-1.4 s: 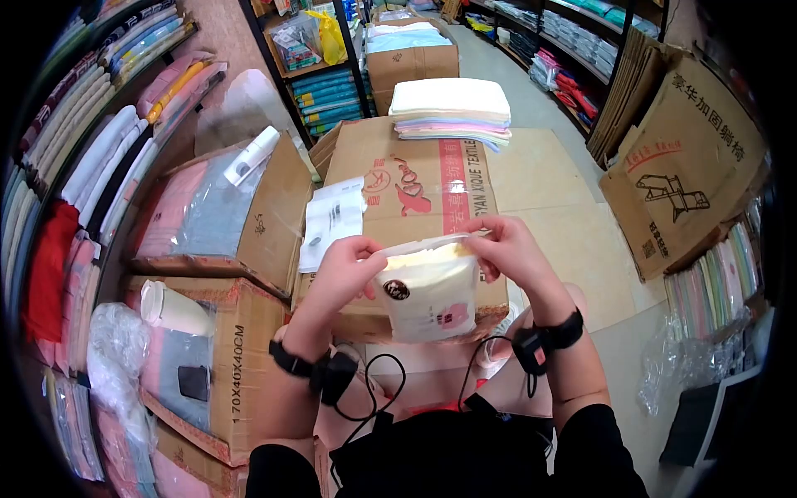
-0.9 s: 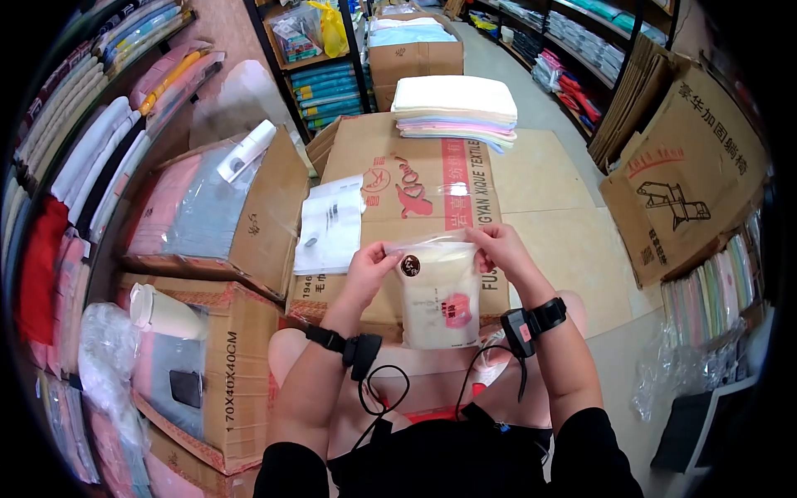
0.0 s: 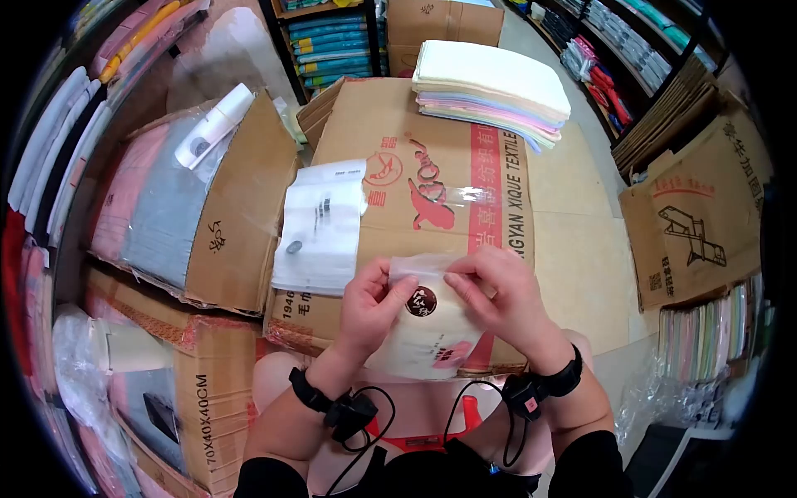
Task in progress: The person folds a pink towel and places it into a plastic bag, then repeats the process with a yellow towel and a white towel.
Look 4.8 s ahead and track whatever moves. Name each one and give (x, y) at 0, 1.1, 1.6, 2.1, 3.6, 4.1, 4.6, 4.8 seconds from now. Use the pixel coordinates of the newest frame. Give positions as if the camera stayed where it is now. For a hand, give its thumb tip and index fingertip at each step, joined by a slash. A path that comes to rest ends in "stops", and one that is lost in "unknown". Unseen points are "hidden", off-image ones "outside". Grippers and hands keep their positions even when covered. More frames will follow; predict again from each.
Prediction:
plastic bag containing a yellow towel: (427, 319) (419, 311) (416, 312) (427, 305) (437, 354) (434, 364) (439, 356) (435, 366)
left hand: (408, 275)/(409, 266) (354, 267)/(357, 269) unknown
right hand: (445, 287)/(452, 276) (499, 264)/(498, 259) (476, 283)/(481, 279) (495, 266)/(495, 265) (458, 308)/(462, 304) (446, 323)/(454, 319) (457, 318)/(463, 315) (447, 325)/(457, 322)

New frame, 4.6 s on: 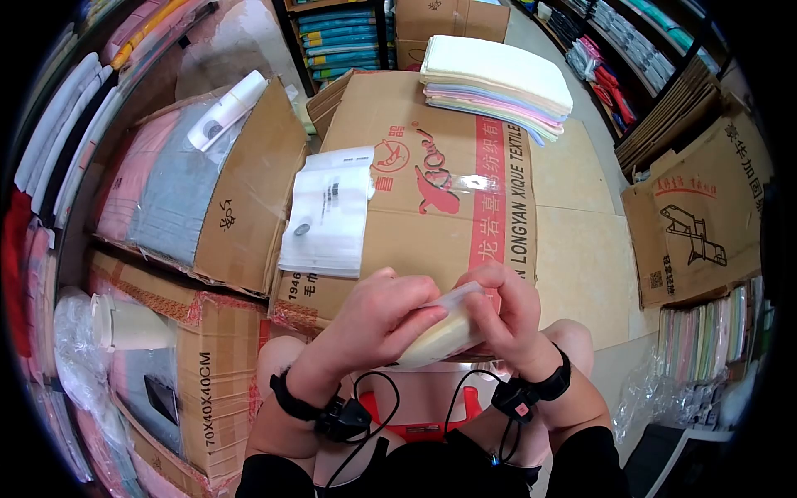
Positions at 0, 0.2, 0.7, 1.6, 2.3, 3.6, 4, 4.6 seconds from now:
plastic bag containing a yellow towel: (445, 327) (441, 338) (453, 322) (458, 283) (451, 324) (450, 328) (463, 318) (450, 312)
left hand: (440, 315)/(428, 310) (446, 312)/(435, 309) (435, 326)/(419, 324) (385, 289)/(373, 291) (427, 302)/(422, 296) (437, 313)/(440, 307) (425, 306)/(425, 302) (410, 310)/(413, 303)
right hand: (463, 290)/(469, 288) (453, 297)/(463, 293) (483, 278)/(490, 279) (538, 229)/(527, 242) (457, 301)/(465, 285) (455, 310)/(464, 301) (480, 297)/(486, 289) (490, 288)/(495, 282)

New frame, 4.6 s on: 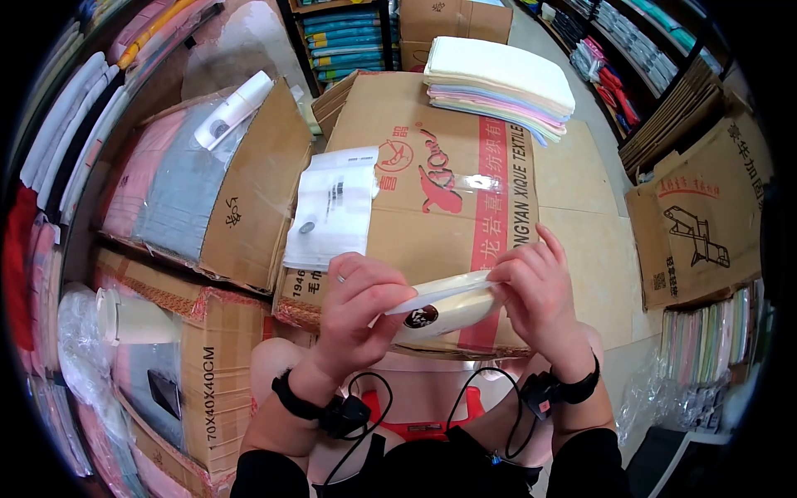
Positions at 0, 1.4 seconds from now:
plastic bag containing a yellow towel: (451, 306) (451, 288)
left hand: (411, 304)/(414, 297) (396, 312)/(379, 311)
right hand: (490, 284)/(495, 277) (514, 242)/(518, 245)

